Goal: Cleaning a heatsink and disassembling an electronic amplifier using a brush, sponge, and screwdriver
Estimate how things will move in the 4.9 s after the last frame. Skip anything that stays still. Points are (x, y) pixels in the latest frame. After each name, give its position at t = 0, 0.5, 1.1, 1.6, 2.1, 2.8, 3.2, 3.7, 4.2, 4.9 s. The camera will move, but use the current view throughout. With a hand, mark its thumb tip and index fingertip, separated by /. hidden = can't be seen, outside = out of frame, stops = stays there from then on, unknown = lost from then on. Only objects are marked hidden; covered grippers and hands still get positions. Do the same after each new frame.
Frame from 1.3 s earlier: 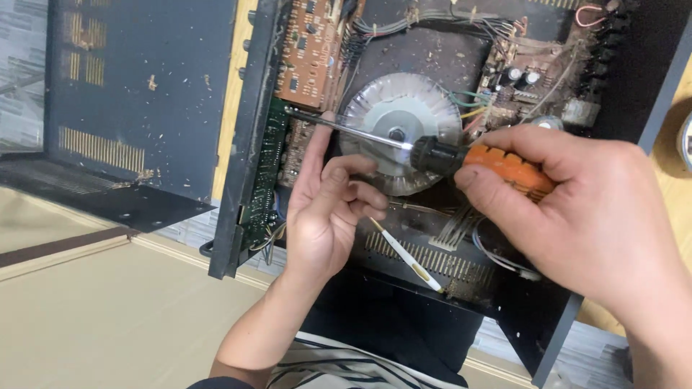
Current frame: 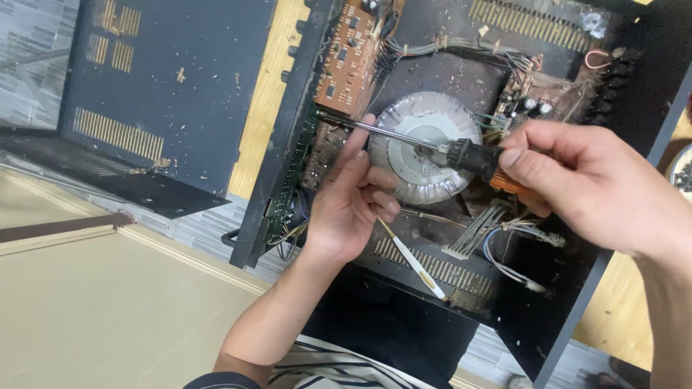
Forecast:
orange-handled screwdriver: (449, 151) (445, 147) (435, 147) (432, 149) (434, 151) (436, 152) (432, 146) (432, 146) (426, 155) (439, 165)
left hand: (358, 157)/(366, 122) (333, 231)/(289, 144) (282, 171)/(297, 97) (280, 172)/(300, 109) (280, 172)/(299, 110) (291, 173)/(292, 118) (287, 169)/(294, 134) (284, 169)/(291, 125) (290, 174)/(295, 119) (288, 167)/(291, 111)
right hand: (501, 158)/(510, 177) (494, 181)/(505, 163) (469, 185)/(488, 159) (473, 160)/(501, 146) (443, 197)/(517, 128) (482, 183)/(489, 170) (480, 181)/(486, 115) (522, 149)/(519, 175) (491, 177)/(515, 190) (457, 218)/(501, 146)

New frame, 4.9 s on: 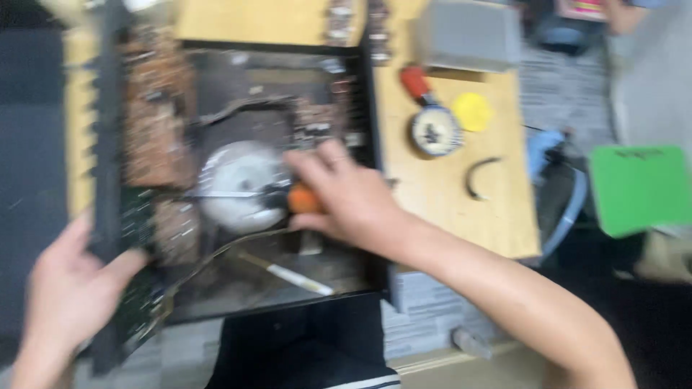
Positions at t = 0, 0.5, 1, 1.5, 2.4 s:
orange-handled screwdriver: (259, 194) (255, 195) (256, 195) (252, 191) (300, 207)
left hand: (137, 255)/(120, 205) (135, 254)/(119, 209) (137, 257)/(126, 205) (157, 297)/(89, 240) (241, 320)/(247, 299)
right hand: (293, 226)/(294, 165) (284, 231)/(311, 177) (289, 227)/(308, 172) (296, 210)/(295, 171) (342, 228)/(326, 197)

